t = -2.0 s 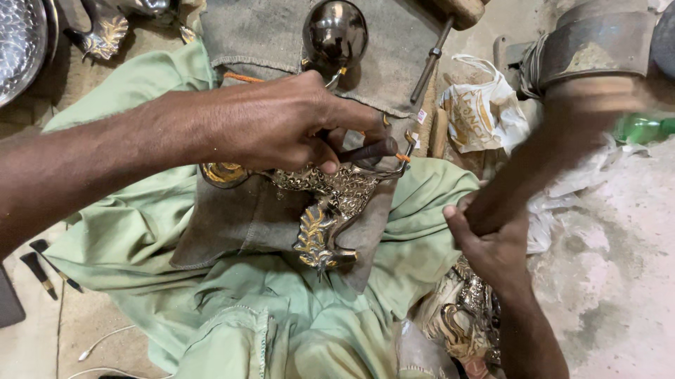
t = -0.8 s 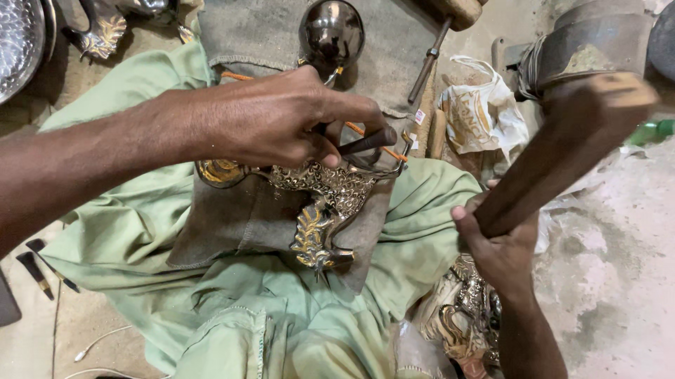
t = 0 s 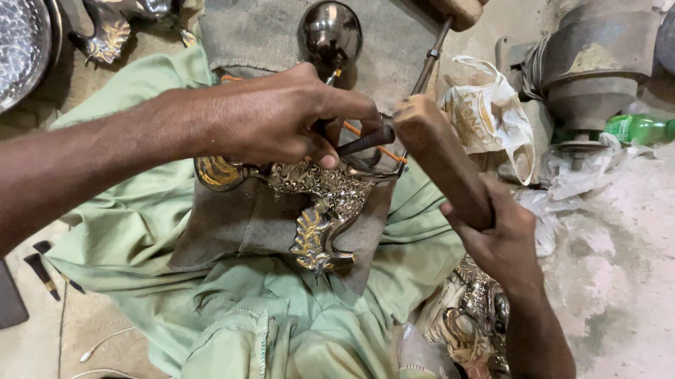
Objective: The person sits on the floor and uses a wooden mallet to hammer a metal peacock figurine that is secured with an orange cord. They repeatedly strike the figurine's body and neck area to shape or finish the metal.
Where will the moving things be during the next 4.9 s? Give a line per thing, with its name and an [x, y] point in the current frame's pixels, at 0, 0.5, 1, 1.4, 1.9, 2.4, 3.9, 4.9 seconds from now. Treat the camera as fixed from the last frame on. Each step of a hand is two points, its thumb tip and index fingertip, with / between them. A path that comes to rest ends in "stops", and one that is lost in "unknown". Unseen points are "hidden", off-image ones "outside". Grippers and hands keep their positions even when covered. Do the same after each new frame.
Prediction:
wooden bar mallet: [445, 161] [447, 158] [460, 155] [444, 156] [464, 146] [519, 134] [445, 156] [464, 175]
dark metal chisel: [362, 142] [362, 141] [362, 139] [361, 138] [365, 136] [366, 135] [364, 135] [363, 165]
left hand: [337, 171]/[382, 132] [337, 167]/[381, 129] [340, 164]/[380, 126] [338, 166]/[381, 123] [338, 161]/[387, 124] [343, 161]/[387, 122] [339, 161]/[388, 124] [343, 183]/[380, 145]
right hand: [444, 213]/[477, 181] [444, 211]/[474, 181] [448, 208]/[485, 180] [447, 209]/[475, 177] [453, 203]/[484, 176] [455, 193]/[483, 182] [442, 205]/[472, 183] [433, 222]/[475, 194]

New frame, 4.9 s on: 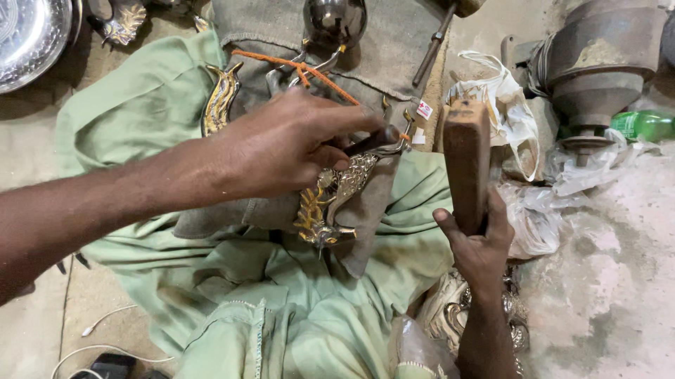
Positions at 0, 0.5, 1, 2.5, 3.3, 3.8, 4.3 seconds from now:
wooden bar mallet: [467, 166] [457, 146] [473, 151] [506, 161] [515, 168] [433, 157] [528, 160]
dark metal chisel: [367, 144] [356, 143] [354, 145] [363, 155] [370, 158] stops
left hand: [347, 163]/[384, 123] [327, 160]/[382, 125] [332, 161]/[372, 131] [331, 165]/[374, 140] [341, 170]/[382, 146] [324, 157]/[391, 145] [322, 158]/[390, 142]
right hand: [436, 213]/[478, 185] [446, 185]/[483, 161] [454, 183]/[487, 171] [443, 188]/[457, 190] [434, 185]/[447, 193] [420, 187]/[445, 174] [437, 176]/[448, 187]

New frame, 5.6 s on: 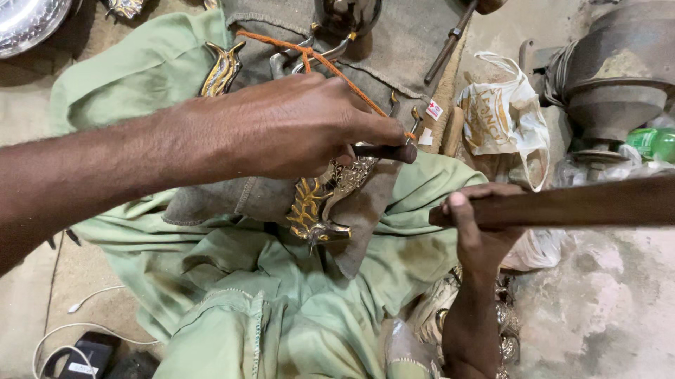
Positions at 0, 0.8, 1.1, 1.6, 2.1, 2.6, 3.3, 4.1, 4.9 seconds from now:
wooden bar mallet: [564, 205] [587, 227] [555, 187] [468, 184] [523, 190] [563, 149] [586, 111] [433, 128] [429, 137]
dark metal chisel: [382, 152] [375, 151] [374, 152] [372, 151] [378, 114] [373, 138] [372, 133] [364, 132] [356, 138]
left hand: [340, 148]/[397, 140] [331, 150]/[397, 139] [339, 156]/[399, 143] [339, 155]/[383, 144] [346, 136]/[401, 97] [308, 141]/[381, 119] [323, 142]/[386, 117] [325, 145]/[392, 112] [308, 154]/[385, 120]
right hand: [471, 200]/[494, 195] [481, 205]/[510, 200] [468, 201]/[483, 203] [474, 214]/[505, 196] [464, 229]/[511, 217] [464, 196]/[510, 180] [457, 180]/[500, 157] [457, 187]/[486, 154] [452, 194]/[485, 160]

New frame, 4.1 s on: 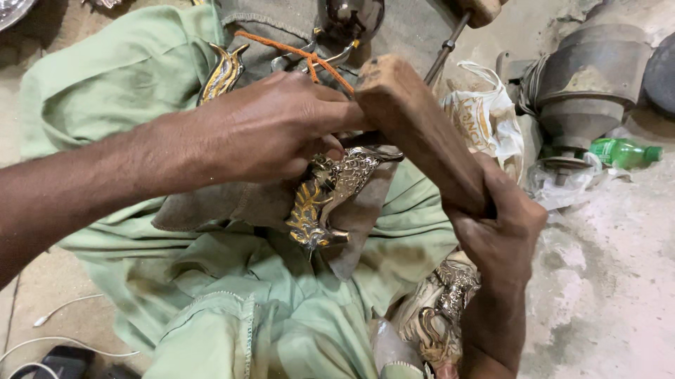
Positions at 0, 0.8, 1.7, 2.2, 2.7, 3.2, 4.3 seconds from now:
wooden bar mallet: [424, 135] [420, 143] [478, 142] [460, 171] [442, 168] [455, 179] [536, 176]
dark metal chisel: [364, 139] [355, 144] [337, 102] [367, 149] [365, 154] [367, 152] [377, 143]
left hand: [324, 150]/[393, 121] [306, 158]/[385, 128] [330, 134]/[353, 81] [336, 159]/[390, 138] [329, 160]/[378, 141] [332, 161]/[377, 141] [335, 152]/[394, 133]
right hand: [445, 191]/[474, 161] [440, 198]/[473, 167] [427, 210]/[468, 189] [428, 201]/[452, 205] [443, 192]/[461, 189] [444, 205]/[468, 205] [452, 198]/[465, 198]

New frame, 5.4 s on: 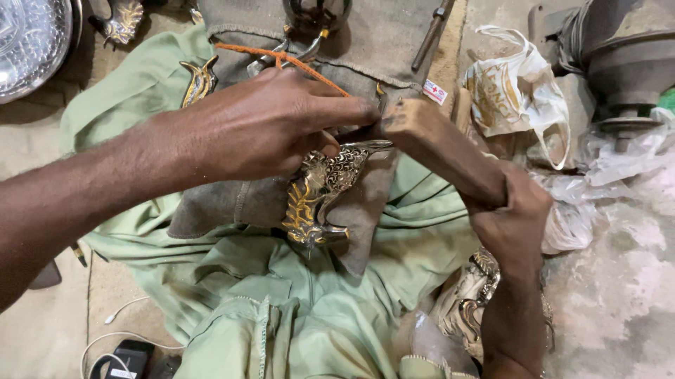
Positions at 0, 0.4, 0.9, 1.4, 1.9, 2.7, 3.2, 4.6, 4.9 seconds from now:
wooden bar mallet: [443, 149] [476, 149] [584, 156] [386, 57] [371, 64] [347, 76] [345, 55] [334, 86] [342, 82]
dark metal chisel: [361, 133] [364, 137] [256, 56] [313, 115] [315, 113] [319, 121] [321, 114] [323, 129] [326, 128]
left hand: [325, 148]/[361, 121] [325, 149]/[373, 126] [278, 112]/[255, 40] [322, 141]/[298, 89] [329, 132]/[302, 90] [319, 135]/[303, 83] [319, 141]/[303, 81] [319, 136]/[317, 86] [323, 143]/[318, 95]
right hand: [451, 185]/[474, 167] [452, 192]/[483, 176] [453, 177]/[515, 125] [429, 144]/[462, 92] unknown

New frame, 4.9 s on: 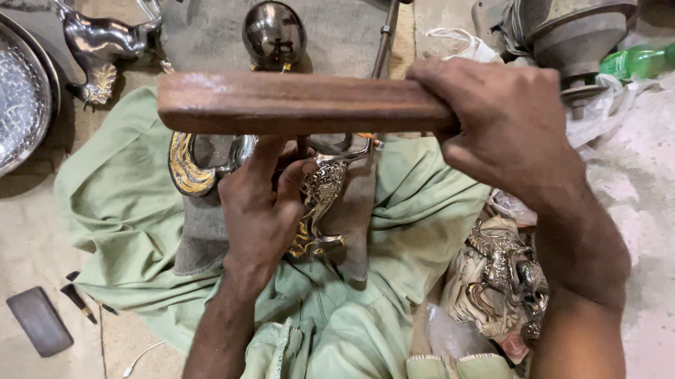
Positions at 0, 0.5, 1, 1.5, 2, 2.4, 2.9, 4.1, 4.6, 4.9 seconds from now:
wooden bar mallet: [308, 103] [298, 87] [313, 95] [308, 77] [399, 56] [328, 82] [328, 99] [526, 50] [404, 58] [456, 63]
dark metal chisel: [302, 146] [301, 143] [302, 142] [302, 137] [306, 141] [305, 135] [310, 146] [313, 145] [316, 148] [318, 149]
left hand: [301, 161]/[289, 119] [296, 161]/[289, 121] [298, 161]/[285, 112] [301, 162]/[290, 113] [292, 163]/[297, 112] [299, 159]/[296, 114] [294, 163]/[302, 125] [292, 172]/[307, 123] [284, 184]/[311, 123] [286, 185]/[313, 128]
right hand: [438, 120]/[414, 72] [418, 124]/[415, 76] [425, 127]/[426, 74] [433, 127]/[437, 63] [430, 126]/[436, 67] [439, 126]/[437, 78] [430, 139]/[431, 98] [437, 128]/[456, 102] [431, 131]/[441, 104] [435, 145]/[446, 116]

